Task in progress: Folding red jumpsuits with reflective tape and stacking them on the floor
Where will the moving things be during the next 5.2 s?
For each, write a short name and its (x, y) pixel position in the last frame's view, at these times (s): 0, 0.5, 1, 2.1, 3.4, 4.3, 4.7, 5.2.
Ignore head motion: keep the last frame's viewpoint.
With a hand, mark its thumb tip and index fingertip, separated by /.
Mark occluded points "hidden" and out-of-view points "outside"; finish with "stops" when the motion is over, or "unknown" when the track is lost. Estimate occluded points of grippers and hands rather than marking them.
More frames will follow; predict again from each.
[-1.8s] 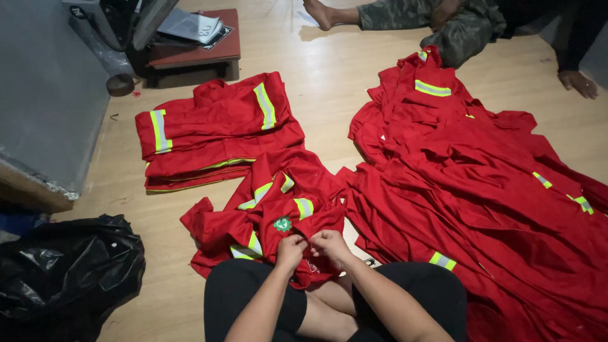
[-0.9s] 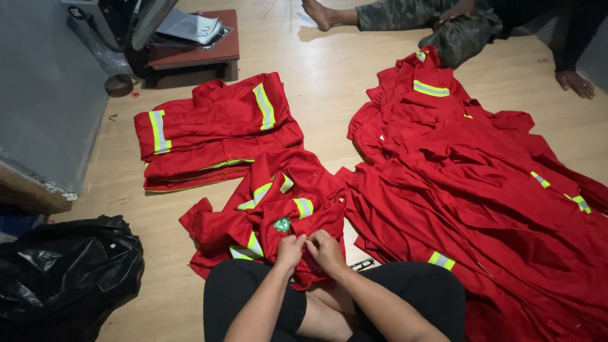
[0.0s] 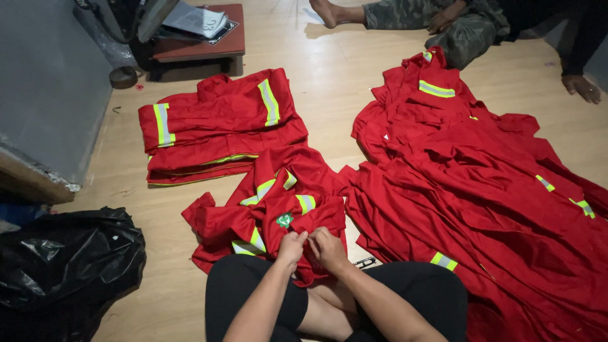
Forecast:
red jumpsuit with reflective tape: (281, 209) (281, 209) (281, 209) (282, 210) (296, 211) (304, 206) stops
left hand: (308, 232)/(304, 242) (315, 234)/(306, 244) (310, 232)/(305, 232) (314, 235)/(312, 232) (280, 236)/(252, 202) (260, 221)/(257, 219) (309, 264)/(297, 236) (288, 244)/(283, 240)
right hand: (308, 239)/(310, 238) (318, 228)/(318, 230) (310, 237)/(312, 223) (326, 224)/(330, 224) (459, 204)/(466, 203) (388, 204)/(390, 205) (399, 202)/(409, 204) (391, 198)/(404, 185)

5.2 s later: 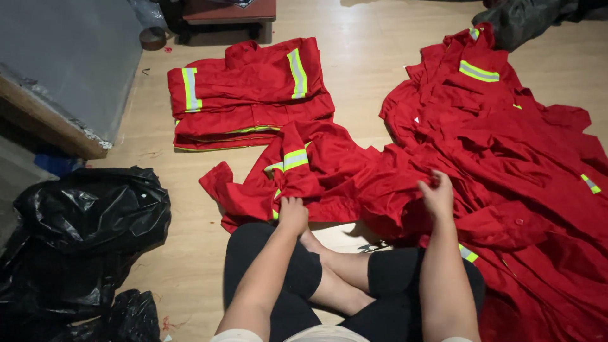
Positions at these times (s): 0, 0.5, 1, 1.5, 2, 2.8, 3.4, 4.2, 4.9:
left hand: (306, 215)/(302, 210) (285, 181)/(285, 182) (302, 194)/(295, 188) (276, 180)/(266, 175) (274, 177)/(269, 177) (293, 197)/(290, 185) (285, 183)/(281, 184) (316, 211)/(317, 207) (333, 195)/(336, 198)
right hand: (418, 181)/(433, 170) (350, 250)/(350, 229) (435, 176)/(433, 180) (415, 178)/(427, 169) (402, 196)/(399, 189) (406, 191)/(409, 179) (410, 183)/(414, 180) (338, 227)/(328, 210) (337, 213)/(337, 209)

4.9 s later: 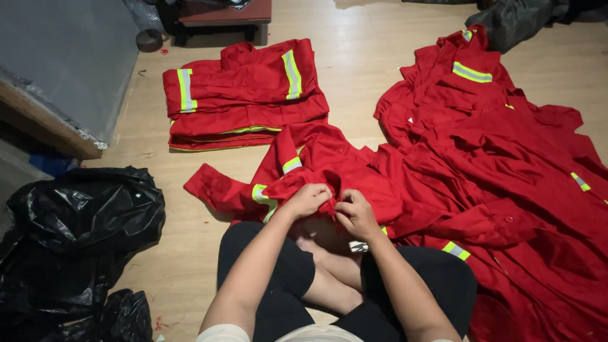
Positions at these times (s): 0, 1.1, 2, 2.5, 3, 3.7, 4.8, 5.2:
left hand: (331, 195)/(334, 198) (326, 209)/(325, 209) (325, 221)/(324, 218) (326, 219)/(324, 215) (328, 228)/(324, 221) (328, 222)/(326, 223) stops
right hand: (335, 213)/(335, 209) (331, 213)/(332, 210) (323, 222)/(328, 220) (323, 218)/(327, 218) (325, 223)/(330, 221) (329, 227)/(333, 222) stops

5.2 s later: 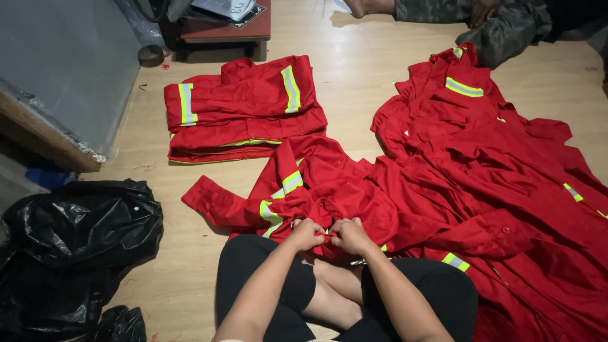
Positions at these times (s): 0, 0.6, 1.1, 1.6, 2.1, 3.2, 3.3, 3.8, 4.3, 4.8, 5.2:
left hand: (323, 238)/(326, 234) (325, 243)/(327, 237) (325, 228)/(325, 226) (324, 226)/(324, 225) (323, 229)/(323, 228) (267, 200)/(269, 197) (253, 198)/(254, 193) (278, 211)/(281, 203) (242, 172)/(240, 178) (286, 203)/(282, 178) (283, 197)/(282, 188)
right hand: (330, 240)/(333, 237) (332, 242)/(334, 240) (322, 235)/(326, 231) (322, 229)/(328, 229) (322, 232)/(327, 231) (384, 217)/(382, 217) (381, 224)/(381, 214) (379, 210)/(376, 209) (416, 189)/(419, 190) (385, 203)/(388, 189) (386, 204)/(389, 205)

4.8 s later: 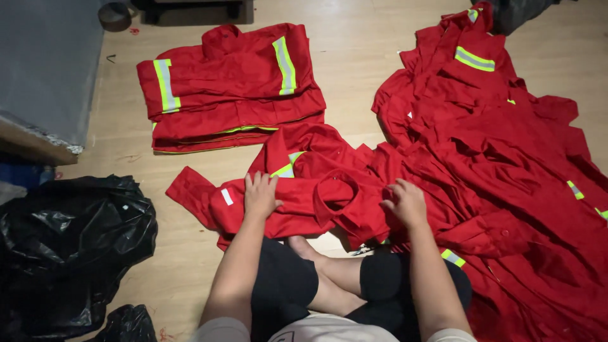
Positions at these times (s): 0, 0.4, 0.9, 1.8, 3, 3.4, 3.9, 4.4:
red jumpsuit with reflective tape: (318, 190) (317, 190) (318, 194) (315, 194) (314, 184) (327, 235) (334, 288) (323, 193)
left hand: (281, 204)/(276, 177) (278, 197)/(277, 186) (261, 190)/(260, 185) (234, 171)/(236, 164) (213, 157)/(213, 156) (161, 210)/(168, 206) (156, 267)/(156, 251) (290, 156)/(275, 128)
right hand: (386, 201)/(389, 186) (386, 200)/(388, 200) (388, 214)/(393, 197) (385, 192)/(388, 185) (435, 157)/(432, 148) (516, 210)/(524, 205) (549, 289)/(540, 274) (379, 148)/(387, 127)

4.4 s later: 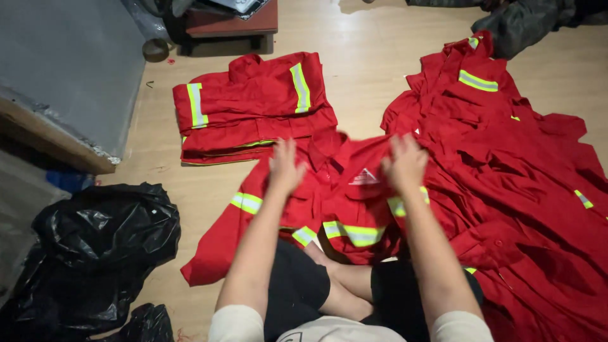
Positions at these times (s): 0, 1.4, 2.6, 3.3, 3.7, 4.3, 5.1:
red jumpsuit with reflective tape: (334, 199) (327, 208) (329, 209) (328, 208) (326, 207) (319, 207) (318, 206)
left hand: (304, 164)/(291, 139) (328, 256)/(327, 255) (335, 265)/(334, 258) (335, 263)/(335, 255) (349, 234)/(351, 225) (345, 205)/(353, 195) (363, 207)/(363, 208)
right hand: (386, 158)/(393, 139) (330, 269)/(334, 268) (394, 204)/(396, 206) (427, 185)/(426, 188) (381, 200)/(383, 206) (386, 195)/(385, 198) (381, 198)/(378, 200)

